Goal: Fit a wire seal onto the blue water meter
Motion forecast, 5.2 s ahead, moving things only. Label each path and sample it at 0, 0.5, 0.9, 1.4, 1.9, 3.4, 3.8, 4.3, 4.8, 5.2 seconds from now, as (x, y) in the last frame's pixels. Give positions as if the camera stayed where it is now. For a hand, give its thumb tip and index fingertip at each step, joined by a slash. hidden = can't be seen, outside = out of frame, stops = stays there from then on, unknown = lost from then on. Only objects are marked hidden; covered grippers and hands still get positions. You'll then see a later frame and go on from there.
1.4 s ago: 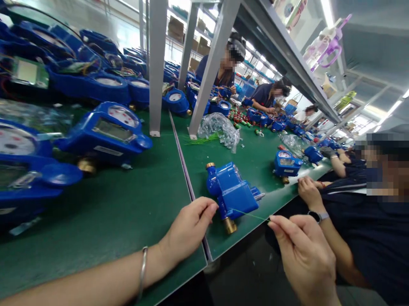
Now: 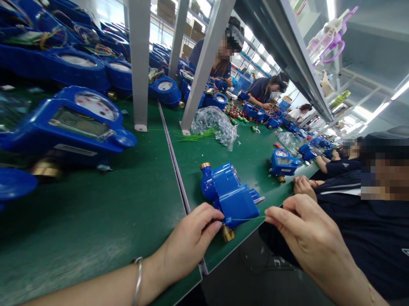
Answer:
green wire seal with clear plastic lock: (246, 219) (243, 218) (233, 220) (245, 242) (247, 252) (238, 252) (238, 254) (233, 251) (230, 249) (229, 250)
left hand: (219, 223)/(227, 222) (219, 224)/(226, 223) (211, 234)/(212, 244) (222, 291)/(217, 305) (227, 253)/(221, 263) (225, 253)/(236, 236) (234, 260)/(241, 253) (238, 255)/(238, 265) (234, 254)/(227, 278) (233, 253)/(226, 276)
right hand: (275, 218)/(269, 214) (269, 216)/(264, 214) (254, 229)/(243, 212) (249, 267)/(247, 248) (251, 269)/(255, 241) (233, 273)/(250, 237) (237, 271)/(267, 237) (234, 270)/(233, 256) (236, 262)/(224, 265) (235, 262)/(222, 261)

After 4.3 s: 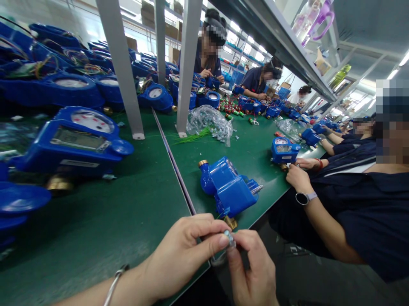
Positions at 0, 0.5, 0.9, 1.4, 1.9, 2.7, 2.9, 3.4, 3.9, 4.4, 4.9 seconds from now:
blue water meter: (227, 189) (227, 189) (227, 189) (227, 189) (227, 189) (224, 187) (204, 193) (199, 195) stops
left hand: (231, 239)/(234, 249) (228, 239)/(224, 261) (227, 238)/(224, 259) (225, 236)/(221, 257) (224, 232)/(208, 261) (224, 237)/(216, 257) (225, 231)/(216, 253) (228, 225)/(219, 252) (226, 230)/(221, 248) (228, 230)/(222, 249) (225, 226)/(218, 249)
right hand: (232, 253)/(229, 241) (232, 246)/(223, 250) (231, 246)/(221, 247) (229, 244)/(222, 248) (230, 255)/(222, 252) (241, 203)/(254, 182) (237, 198)/(241, 173) (232, 245)/(226, 243) (229, 235)/(231, 252) (231, 235)/(230, 254) (229, 247)/(223, 243)

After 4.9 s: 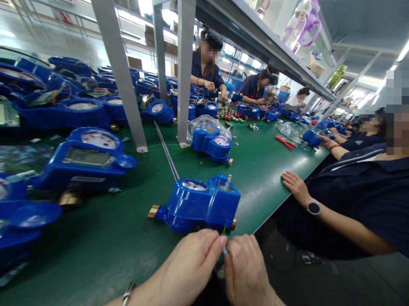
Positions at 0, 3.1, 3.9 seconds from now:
blue water meter: (201, 205) (201, 205) (182, 235)
green wire seal with clear plastic lock: (224, 245) (227, 235) hidden
left hand: (224, 235)/(219, 259) (224, 219)/(219, 252) (187, 291)/(162, 213)
right hand: (229, 256)/(223, 253) (242, 224)/(238, 234) unknown

